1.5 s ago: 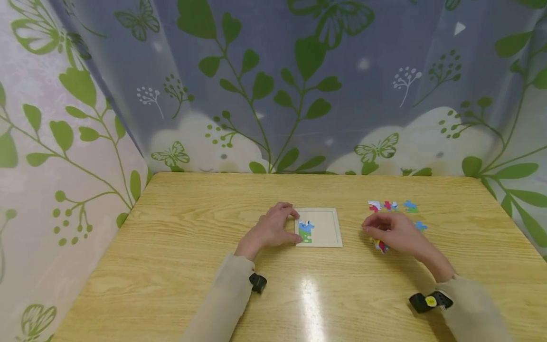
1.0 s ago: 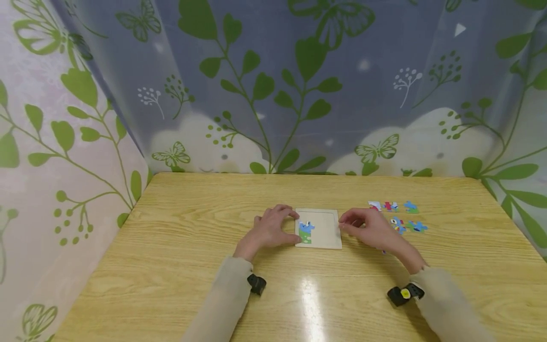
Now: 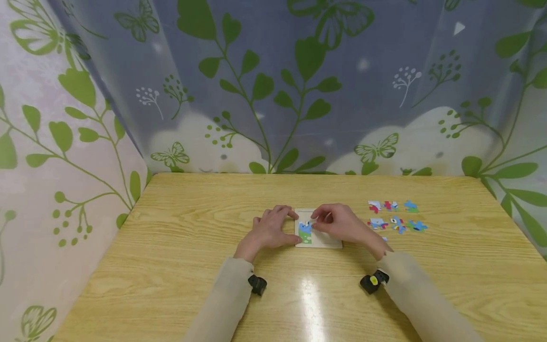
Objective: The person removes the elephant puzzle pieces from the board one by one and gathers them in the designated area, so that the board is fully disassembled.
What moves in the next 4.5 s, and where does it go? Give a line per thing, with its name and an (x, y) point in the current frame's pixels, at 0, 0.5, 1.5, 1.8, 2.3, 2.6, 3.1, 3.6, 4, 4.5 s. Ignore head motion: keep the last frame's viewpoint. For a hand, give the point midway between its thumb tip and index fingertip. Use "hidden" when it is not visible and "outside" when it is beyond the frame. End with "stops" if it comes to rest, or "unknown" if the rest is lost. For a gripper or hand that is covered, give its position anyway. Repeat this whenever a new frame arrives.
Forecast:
blue puzzle piece: (305, 228) (305, 228) (304, 227) (304, 226) (304, 226) (305, 226) (320, 225) (339, 226) (348, 226) (359, 229)
right hand: (311, 221) (308, 223) (308, 222) (308, 221) (308, 220) (310, 219) (324, 220) (340, 220) (350, 221) (361, 224)

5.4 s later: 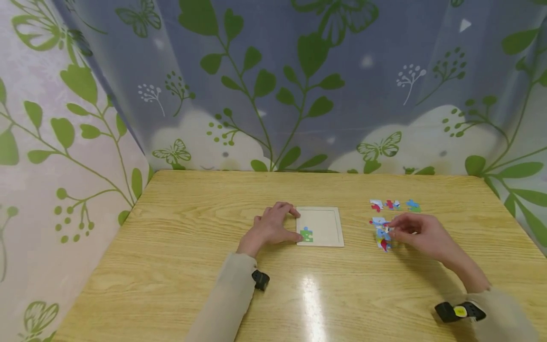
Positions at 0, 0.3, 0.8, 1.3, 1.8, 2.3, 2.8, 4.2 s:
blue puzzle piece: (383, 232) (391, 236) (403, 243) (406, 244) stops
right hand: (384, 227) (393, 230) (401, 236) (403, 237) (403, 236) (395, 232) (369, 230) (323, 229)

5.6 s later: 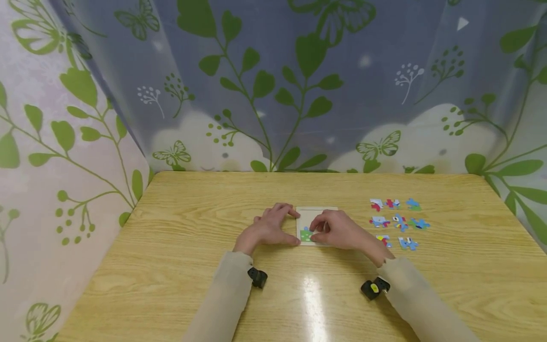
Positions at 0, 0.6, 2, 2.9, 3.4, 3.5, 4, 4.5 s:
green puzzle piece: (306, 236) (306, 234) (336, 232) (381, 234) (401, 237) (406, 238) (423, 242) (428, 243)
right hand: (310, 232) (311, 229) (338, 226) (380, 227) (399, 228) (403, 228) (421, 233) (424, 235)

